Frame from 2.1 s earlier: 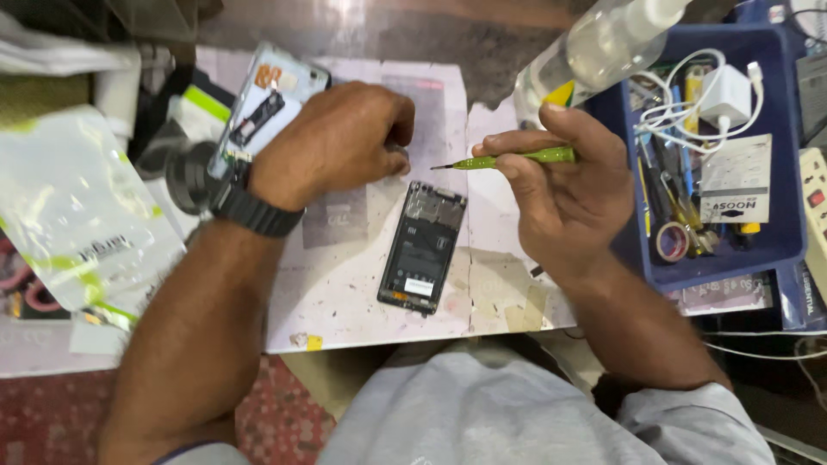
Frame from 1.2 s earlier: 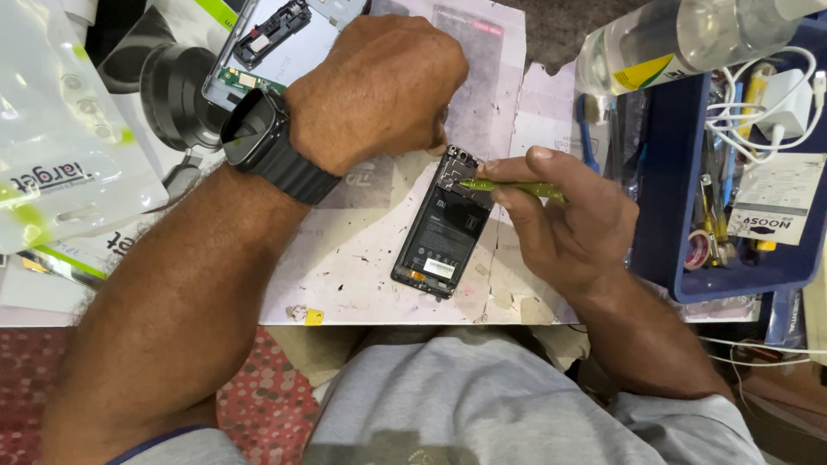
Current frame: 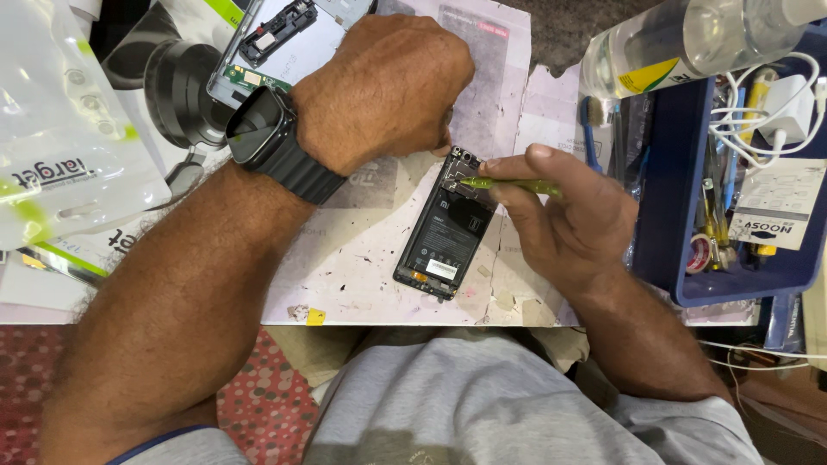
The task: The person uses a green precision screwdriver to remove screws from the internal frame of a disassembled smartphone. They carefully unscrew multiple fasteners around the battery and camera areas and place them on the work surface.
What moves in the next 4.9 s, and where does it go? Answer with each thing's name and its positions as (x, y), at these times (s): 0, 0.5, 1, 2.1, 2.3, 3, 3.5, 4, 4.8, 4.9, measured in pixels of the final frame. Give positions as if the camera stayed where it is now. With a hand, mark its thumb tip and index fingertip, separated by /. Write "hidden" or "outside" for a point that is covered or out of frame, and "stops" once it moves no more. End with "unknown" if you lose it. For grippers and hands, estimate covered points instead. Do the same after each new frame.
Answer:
green precision screwdriver: (509, 186) (502, 182) (482, 187) (485, 163) (480, 163) (471, 162) stops
left hand: (435, 132)/(426, 103) (442, 145)/(427, 104) (438, 144)/(426, 104) (441, 121)/(432, 86) (440, 122)/(433, 86) (437, 123)/(429, 83) stops
right hand: (494, 189)/(533, 144) (491, 180)/(535, 132) (487, 196)/(515, 160) (483, 177)/(505, 136) (483, 180)/(500, 138) (481, 165)/(488, 130) (473, 172)/(490, 131) (478, 174)/(488, 140) (474, 174)/(483, 132) (476, 171)/(481, 131)

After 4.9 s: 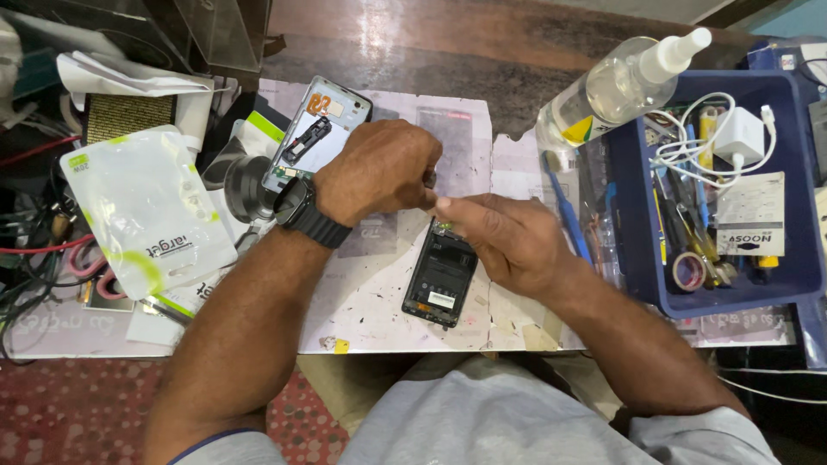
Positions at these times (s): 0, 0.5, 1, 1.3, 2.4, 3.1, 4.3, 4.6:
green precision screwdriver: (445, 226) (444, 225) (446, 230) (444, 228) (349, 138) (391, 155) (478, 160) (456, 164)
right hand: (453, 232)/(443, 203) (452, 230)/(446, 199) (448, 237)/(444, 206) (451, 234)/(447, 210) (338, 143)/(324, 104) (399, 146)/(394, 106) (476, 156)/(492, 125) (456, 157)/(466, 123)

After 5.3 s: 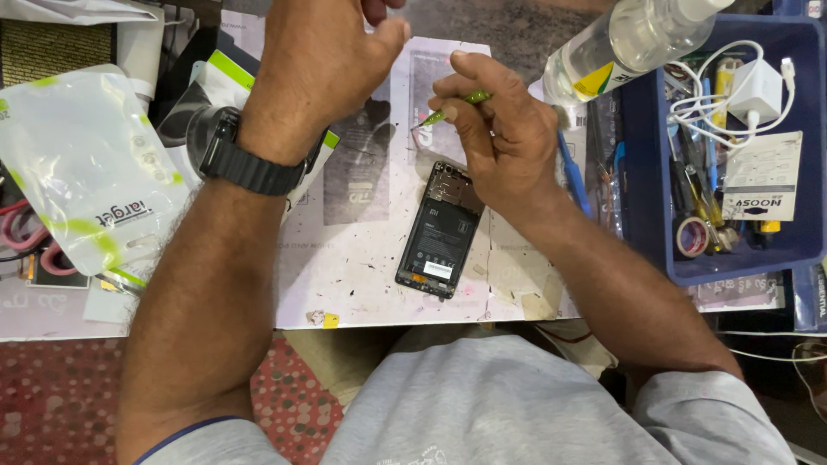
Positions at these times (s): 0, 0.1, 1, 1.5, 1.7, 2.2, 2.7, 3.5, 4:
green precision screwdriver: (452, 108) (469, 107) (526, 110) (548, 117) (548, 117) (548, 117) (545, 146) (502, 203) (509, 207)
right hand: (451, 102)/(462, 59) (468, 98)/(488, 54) (531, 105)/(573, 54) (557, 120)/(616, 68) (555, 122)/(615, 69) (547, 118)/(612, 67) (544, 146)/(596, 96) (499, 204)/(518, 166) (510, 204)/(527, 165)

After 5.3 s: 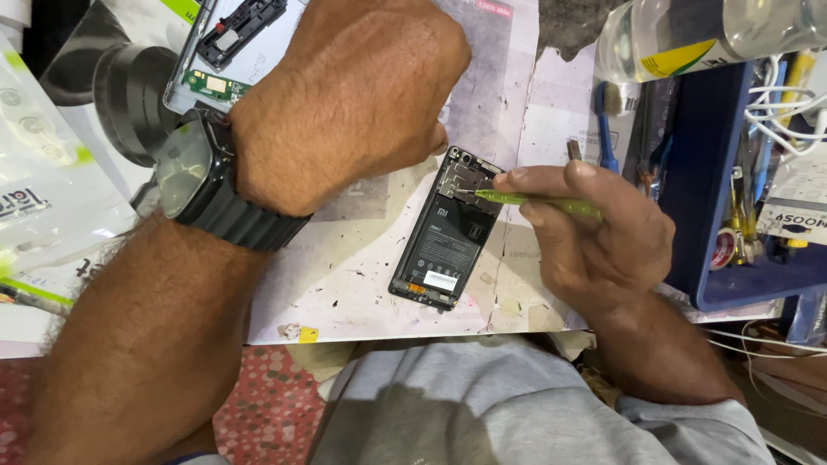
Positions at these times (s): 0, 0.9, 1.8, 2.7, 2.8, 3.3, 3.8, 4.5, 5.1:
green precision screwdriver: (532, 200) (531, 200) (476, 188) (492, 189) (493, 185) (498, 188) (488, 189) (483, 188) (492, 189)
left hand: (419, 108)/(420, 84) (420, 108)/(420, 82) (414, 145)/(410, 113) (418, 160)/(408, 119) (422, 163)/(412, 118) (420, 164)/(412, 118) (417, 165)/(410, 118) (423, 168)/(410, 118) (421, 171)/(404, 118)
right hand: (527, 191)/(576, 155) (525, 193)/(575, 153) (478, 201)/(498, 162) (488, 202)/(519, 156) (500, 195)/(525, 153) (492, 196)/(521, 155) (496, 192)/(524, 152) (483, 197)/(517, 149) (488, 200)/(520, 156)

